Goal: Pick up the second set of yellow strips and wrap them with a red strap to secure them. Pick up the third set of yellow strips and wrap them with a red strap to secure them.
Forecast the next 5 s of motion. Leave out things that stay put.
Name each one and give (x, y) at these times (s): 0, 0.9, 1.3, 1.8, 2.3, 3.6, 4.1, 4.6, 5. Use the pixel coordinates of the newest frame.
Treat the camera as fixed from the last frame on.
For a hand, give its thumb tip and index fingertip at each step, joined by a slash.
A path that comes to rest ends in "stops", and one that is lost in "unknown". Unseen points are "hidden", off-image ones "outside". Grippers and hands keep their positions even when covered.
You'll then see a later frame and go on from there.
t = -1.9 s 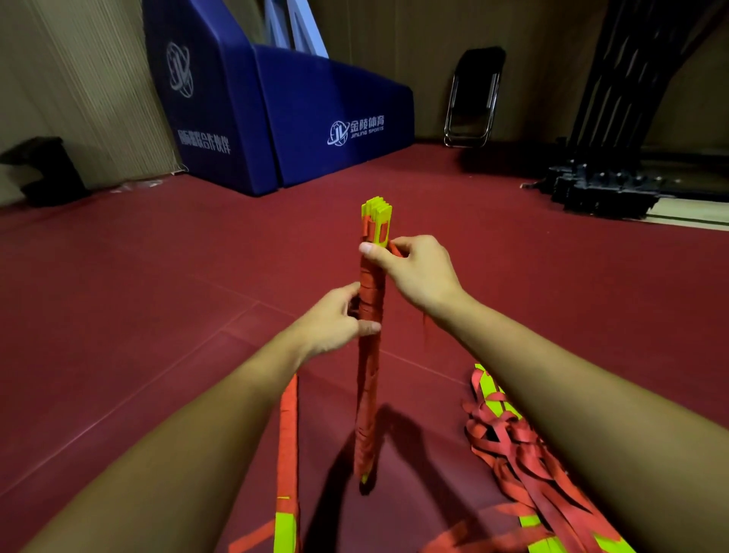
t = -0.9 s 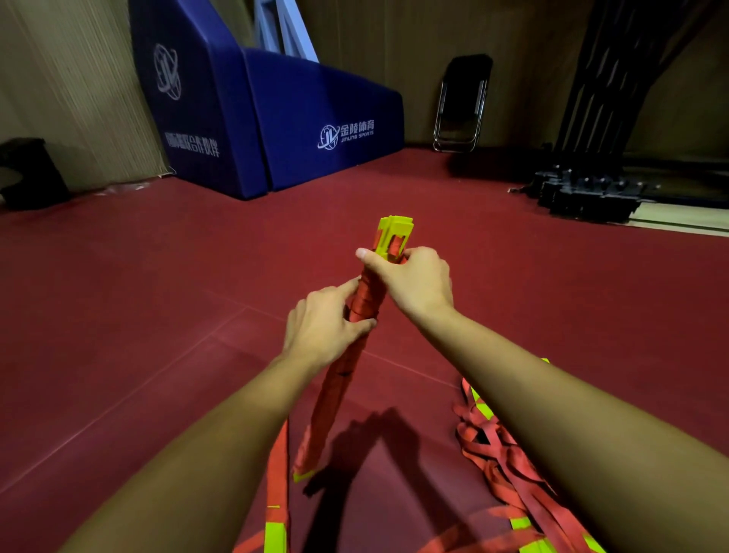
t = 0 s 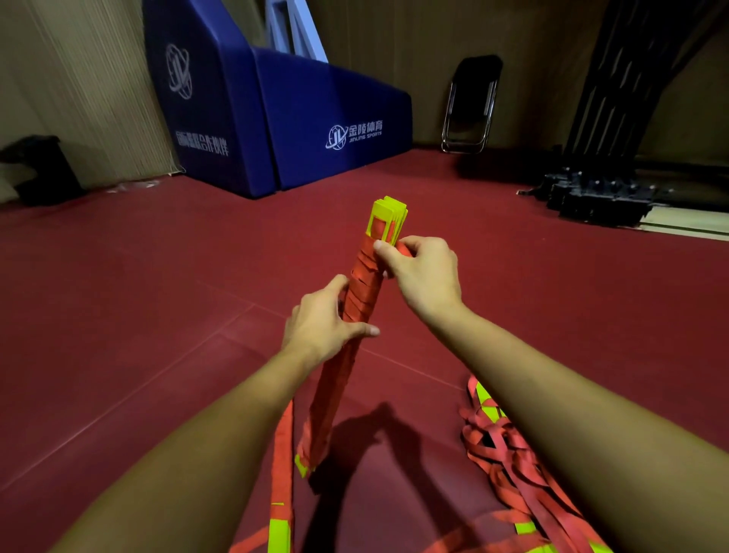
strap-wrapped bundle of yellow strips: (346, 340) (337, 341) (350, 336) (358, 327) (357, 316) (329, 451) (365, 399) stops
left hand: (383, 330)/(347, 300) (375, 335)/(348, 305) (352, 355)/(357, 311) (344, 340)/(377, 306) (346, 308)/(351, 311) (325, 468)/(329, 466) (373, 374)/(377, 364) (442, 366)/(441, 353) (486, 398)/(484, 390)
right hand: (380, 239)/(394, 272) (374, 263)/(378, 261) (387, 296)/(397, 289) (381, 317)/(386, 335) (365, 334)/(356, 332) (331, 495)/(335, 486) (410, 380)/(406, 367) (525, 361)/(527, 350) (530, 400)/(535, 387)

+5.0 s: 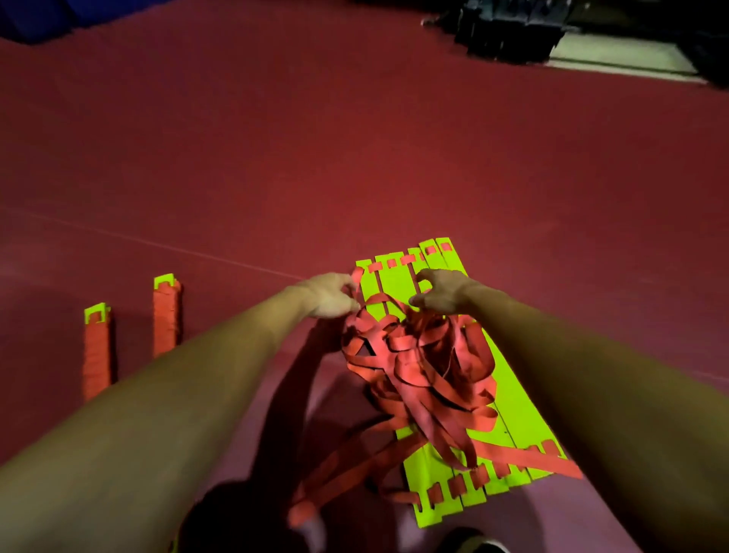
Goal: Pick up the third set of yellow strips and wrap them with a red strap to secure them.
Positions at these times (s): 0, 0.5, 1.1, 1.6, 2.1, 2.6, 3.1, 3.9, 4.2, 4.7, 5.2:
set of yellow strips: (444, 371) (441, 364) (443, 365) (444, 367) (396, 331) (221, 266) (172, 330) (4, 431) outside outside outside
long red strap: (418, 367) (418, 367) (428, 364) (430, 373) (382, 346) (178, 414) outside stops
left hand: (357, 308)/(358, 295) (399, 318)/(373, 289) (395, 314)/(380, 311) (388, 327)/(386, 320) (333, 302)/(336, 282) (171, 229)/(195, 200) (129, 215)/(117, 204) (92, 203)/(76, 185) (86, 203)/(85, 170) (55, 225)/(52, 189) (56, 186)/(26, 178)
right hand: (412, 299)/(420, 279) (427, 308)/(440, 293) (451, 286)/(475, 291) (445, 302)/(465, 309) (406, 275)/(405, 281) (267, 178)/(281, 192) (225, 172)/(244, 180) (118, 229)/(118, 167) (133, 211)/(88, 168) (59, 275)/(62, 209) (91, 209)/(74, 180)

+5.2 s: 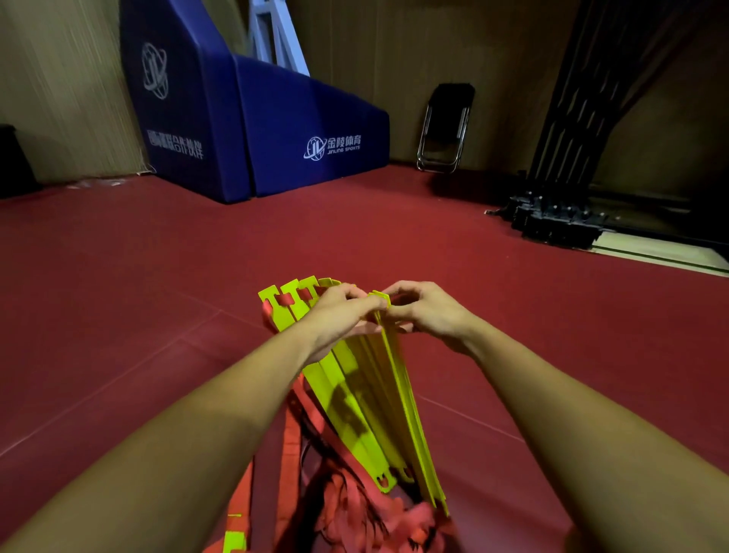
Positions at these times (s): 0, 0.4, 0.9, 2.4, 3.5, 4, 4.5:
set of yellow strips: (367, 388) (370, 390) (374, 387) (383, 387) (383, 381) (382, 382) (380, 377)
left hand: (384, 308)/(373, 304) (383, 311)/(365, 302) (368, 299)/(377, 293) (361, 324)/(382, 297) (353, 322)/(375, 296) (382, 329)/(382, 297) (388, 316)/(371, 301)
right hand: (384, 316)/(377, 305) (372, 335)/(371, 317) (388, 330)/(372, 313) (374, 337)/(369, 315) (367, 328)/(373, 289) (368, 334)/(360, 309) (363, 380)/(368, 356)

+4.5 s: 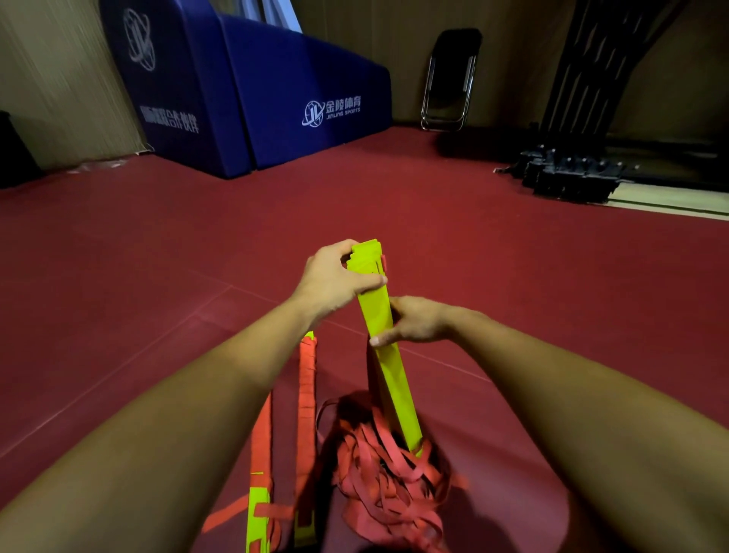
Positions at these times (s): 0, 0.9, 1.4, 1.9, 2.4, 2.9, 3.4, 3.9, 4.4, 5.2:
set of yellow strips: (385, 340) (351, 275) (344, 276) (328, 281) (334, 288) (347, 306) (333, 303) (310, 289) (306, 288) (299, 275)
left hand: (390, 279)/(372, 264) (341, 236)/(338, 226) (350, 252)/(343, 263) (325, 254)/(321, 258) (320, 250)/(313, 257) (343, 285)/(337, 282) (340, 286)/(334, 289) (323, 275)/(312, 273) (319, 276)/(309, 275) (314, 270)/(300, 268)
right hand: (369, 344)/(373, 320) (364, 318)/(357, 303) (338, 292)/(357, 288) (337, 311)/(323, 273) (337, 311)/(325, 266) (326, 316)/(355, 284) (333, 322)/(342, 321) (355, 356)/(365, 312) (386, 375)/(337, 343) (410, 340)/(384, 315)

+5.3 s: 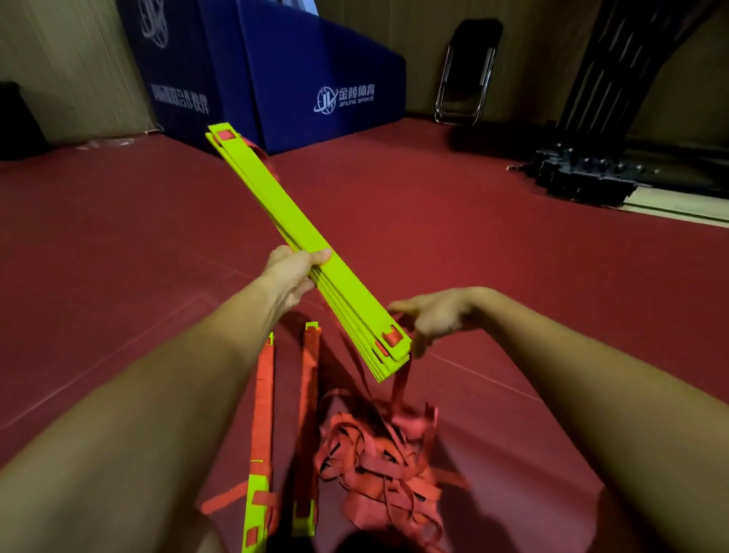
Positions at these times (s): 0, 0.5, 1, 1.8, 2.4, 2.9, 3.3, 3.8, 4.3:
set of yellow strips: (314, 258) (316, 247) (340, 278) (347, 293) (349, 325) (338, 332) (339, 325) (337, 326) (333, 333)
long red strap: (379, 468) (385, 461) (388, 446) (385, 446) (384, 450) (379, 445) (386, 440) (388, 441) (382, 442)
left hand: (330, 257)/(312, 253) (334, 273)/(315, 257) (338, 325)/(343, 296) (319, 352)/(345, 323) (374, 284)/(346, 258) (382, 293)/(366, 271) (362, 255)/(356, 250) (358, 257)/(349, 247) (353, 274)/(347, 261)
right hand: (416, 356)/(381, 335) (372, 321)/(374, 314) (380, 181)/(382, 157) (380, 172)/(436, 140) (354, 225)/(383, 204) (359, 234)/(381, 228) (356, 228)/(380, 203) (363, 229)/(370, 239) (384, 257)/(382, 224)

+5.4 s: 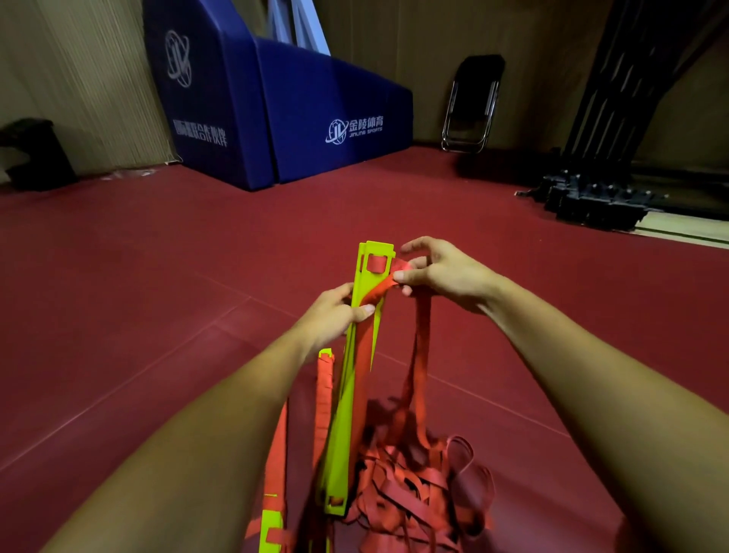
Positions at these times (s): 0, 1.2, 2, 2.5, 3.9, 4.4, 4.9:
set of yellow strips: (353, 371) (373, 359) (375, 354) (365, 351) (364, 343) (373, 353) (385, 346)
left hand: (371, 310)/(377, 294) (388, 277)/(402, 291) (409, 317)/(386, 289) (387, 301)/(359, 287) (379, 291)/(365, 277) (385, 291)/(389, 266) (377, 290)/(362, 269)
right hand: (395, 278)/(396, 257) (386, 264)/(391, 273) (382, 253)/(405, 274) (390, 267)/(398, 265) (402, 266)/(398, 254) (398, 263)/(390, 254) (386, 261)/(384, 249)

